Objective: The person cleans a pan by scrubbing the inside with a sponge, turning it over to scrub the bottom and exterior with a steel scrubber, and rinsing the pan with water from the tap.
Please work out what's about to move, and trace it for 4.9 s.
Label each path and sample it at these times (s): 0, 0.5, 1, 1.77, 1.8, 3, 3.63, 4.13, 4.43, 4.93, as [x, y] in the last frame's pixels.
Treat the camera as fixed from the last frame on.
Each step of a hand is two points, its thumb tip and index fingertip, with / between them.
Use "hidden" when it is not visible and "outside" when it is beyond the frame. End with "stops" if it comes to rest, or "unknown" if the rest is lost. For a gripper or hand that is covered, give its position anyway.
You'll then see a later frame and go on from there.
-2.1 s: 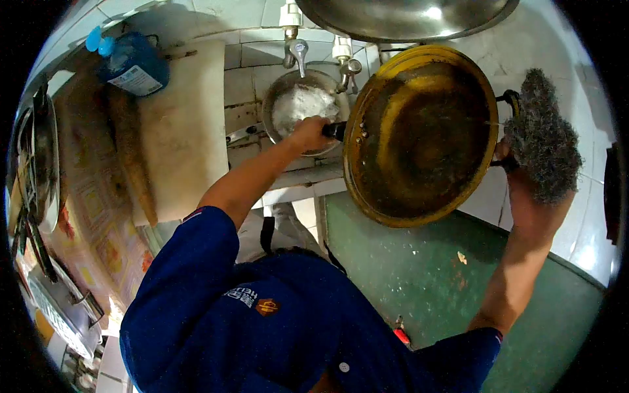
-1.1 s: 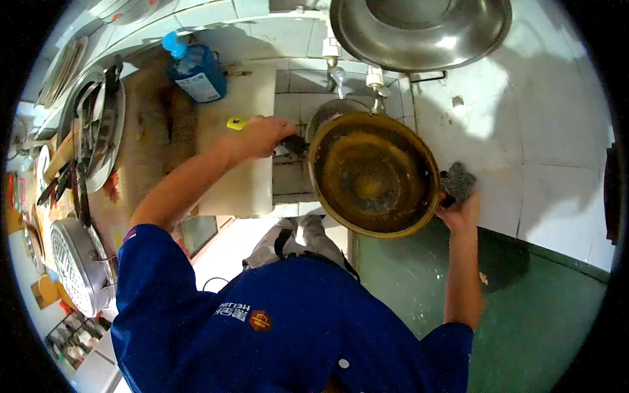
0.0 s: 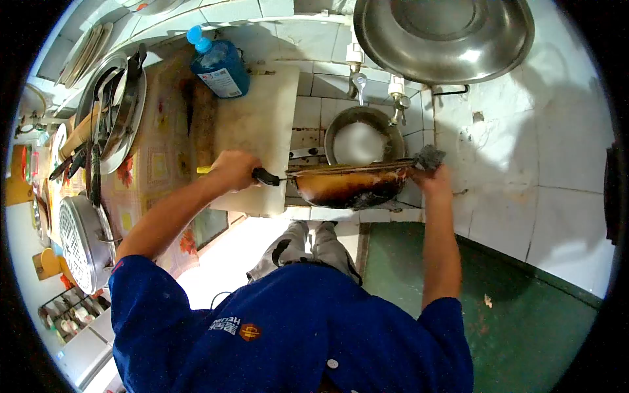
scorched wok with black and yellow handle: [349, 183] [334, 167] [314, 166] [300, 148] [300, 148] [298, 135] stops
steel wool scrubber: [429, 158] [425, 153] [402, 156] [375, 155] [374, 153] [314, 97] [362, 137] [309, 95] [332, 115] [358, 140]
left hand: [260, 183]/[259, 174] [244, 206]/[237, 194] [242, 231]/[230, 221] [262, 222]/[254, 220] [263, 221]/[255, 220] [267, 212]/[254, 205] [273, 206]/[259, 201] [267, 205]/[256, 196] stops
right hand: [432, 156]/[423, 152] [431, 153]/[419, 146] [410, 156]/[399, 157] [378, 158]/[385, 155] [378, 157]/[385, 153] [318, 95]/[311, 88] [351, 141]/[351, 136] [307, 91]/[309, 89] [334, 128]/[335, 127] [351, 147]/[355, 143]

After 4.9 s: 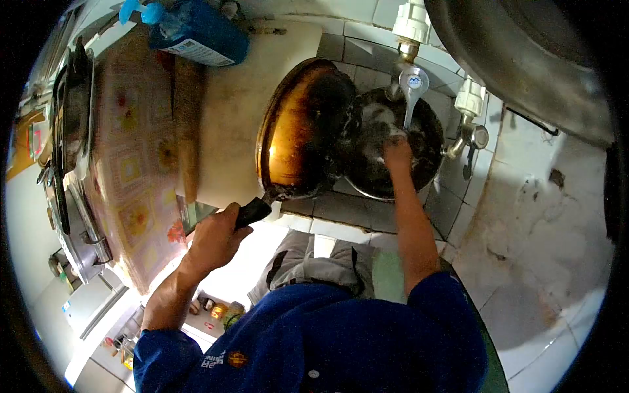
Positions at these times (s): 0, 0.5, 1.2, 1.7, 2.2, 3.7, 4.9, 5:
scorched wok with black and yellow handle: [305, 130] [304, 128] [304, 127] [303, 126] [304, 127] [311, 119] [315, 134] [319, 130]
steel wool scrubber: [394, 138] [365, 111] [382, 137] [326, 121] [382, 136] [269, 140] [402, 171] [409, 175]
steel saucepan of soapy water: [393, 143] [393, 143] [393, 143] [393, 143] [393, 143] [393, 143] [399, 154] [401, 156]
left hand: [248, 231]/[234, 220] [247, 227]/[233, 216] [245, 227]/[233, 220] [247, 225]/[233, 216] [245, 225]/[235, 217] [253, 224]/[245, 218] [252, 239]/[245, 233] [257, 238]/[249, 234]
right hand: [383, 146]/[390, 139] [354, 111]/[365, 104] [371, 139]/[376, 134] [325, 143]/[333, 121] [371, 140]/[377, 128] [278, 153]/[279, 144] [394, 184]/[396, 185] [400, 193]/[401, 193]

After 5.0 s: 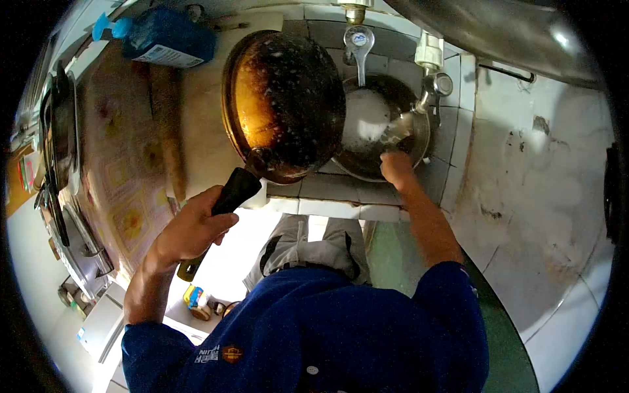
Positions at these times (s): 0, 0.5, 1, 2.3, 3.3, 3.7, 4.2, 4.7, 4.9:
scorched wok with black and yellow handle: [284, 106] [291, 91] [302, 83] [292, 98] [290, 106] [301, 83] [288, 91] [292, 99] [292, 81]
steel wool scrubber: [392, 146] [419, 140] [401, 132] [290, 71] [282, 43] [276, 90] [286, 61] [292, 37] [282, 118]
left hand: [237, 218]/[231, 215] [251, 208]/[247, 199] [263, 177]/[253, 178] [271, 186]/[262, 176] [268, 190]/[258, 179] [269, 191]/[260, 179] [270, 192]/[261, 180] [273, 190]/[265, 175] [273, 187]/[269, 175]
right hand: [385, 165]/[387, 165] [412, 159]/[415, 159] [401, 146]/[401, 141] [288, 94]/[288, 77] [279, 66]/[276, 53] [275, 113]/[273, 93] [277, 93]/[281, 69] [279, 75]/[285, 57] [282, 131]/[276, 115]

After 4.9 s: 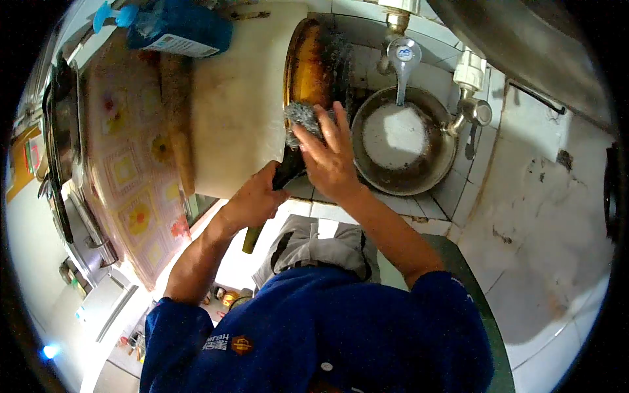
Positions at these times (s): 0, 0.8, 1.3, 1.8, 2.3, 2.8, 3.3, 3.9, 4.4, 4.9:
scorched wok with black and yellow handle: [316, 81] [339, 91] [358, 90] [386, 107] [401, 130] [406, 135] [407, 139] [399, 124] [390, 115] [379, 110]
steel wool scrubber: [304, 122] [408, 122] [392, 136] [421, 136] [431, 145] [428, 149] [447, 119] [455, 108] [455, 127] [385, 159]
left hand: [289, 194]/[284, 180] [305, 191]/[302, 177] [325, 199]/[325, 175] [355, 220]/[357, 196] [360, 228]/[366, 206] [350, 221]/[362, 200] [333, 228]/[352, 205] [334, 217]/[336, 199] [334, 198]/[327, 173] [329, 191]/[321, 171]
right hand: [302, 136]/[297, 118] [406, 126]/[413, 118] [361, 158]/[387, 141] [383, 150]/[403, 140] [402, 161]/[417, 153] [419, 165]/[432, 154] [448, 122]/[450, 119] [446, 111]/[456, 106] [449, 120]/[458, 121] [390, 159]/[394, 147]

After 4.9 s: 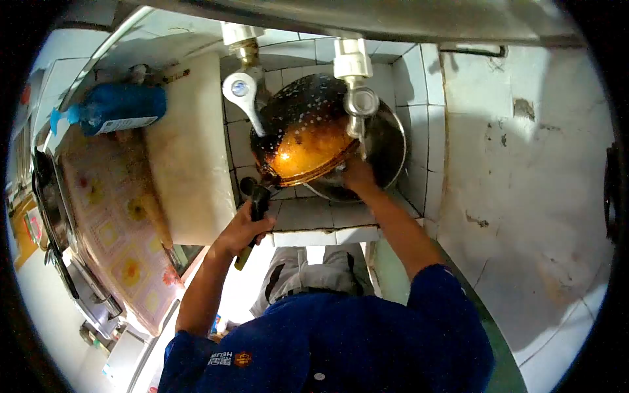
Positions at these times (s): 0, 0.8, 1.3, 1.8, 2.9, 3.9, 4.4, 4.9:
steel wool scrubber: [341, 173] [344, 114] [346, 67] [350, 76] hidden hidden hidden hidden
left hand: [274, 221]/[267, 203] [273, 224]/[266, 207] [271, 225]/[264, 213] [272, 226]/[266, 214] [272, 225]/[266, 219] [274, 221]/[271, 199] [271, 220]/[266, 201] [276, 207]/[270, 192]
right hand: [346, 171]/[347, 158] [339, 109]/[351, 93] [338, 76]/[347, 78] [343, 82]/[352, 76] [326, 72]/[327, 73] [277, 118]/[279, 105] [362, 78]/[366, 75] [341, 154]/[347, 139]

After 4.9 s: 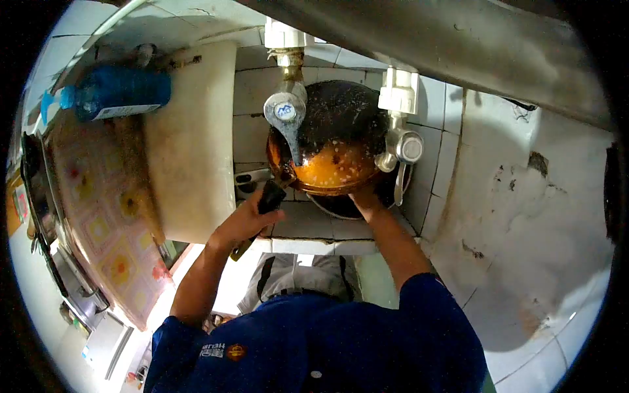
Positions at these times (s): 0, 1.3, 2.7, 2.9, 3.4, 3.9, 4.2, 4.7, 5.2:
scorched wok with black and yellow handle: [329, 138] [342, 164] [307, 162] [315, 180] [286, 185] [279, 185] [265, 177] stops
steel wool scrubber: hidden [378, 111] [393, 162] [403, 162] [369, 159] [371, 182] [360, 145] [312, 118] hidden
left hand: [281, 217]/[275, 199] [289, 229]/[291, 205] [236, 248]/[228, 229] [232, 252]/[225, 234] [215, 256]/[210, 239] [211, 251]/[206, 237] stops
right hand: [346, 163]/[354, 149] [369, 111]/[375, 102] [376, 169]/[386, 154] [401, 169]/[410, 151] [369, 165]/[374, 151] [372, 182]/[369, 176] [352, 156]/[351, 143] [323, 128]/[324, 123] [333, 160]/[334, 148]

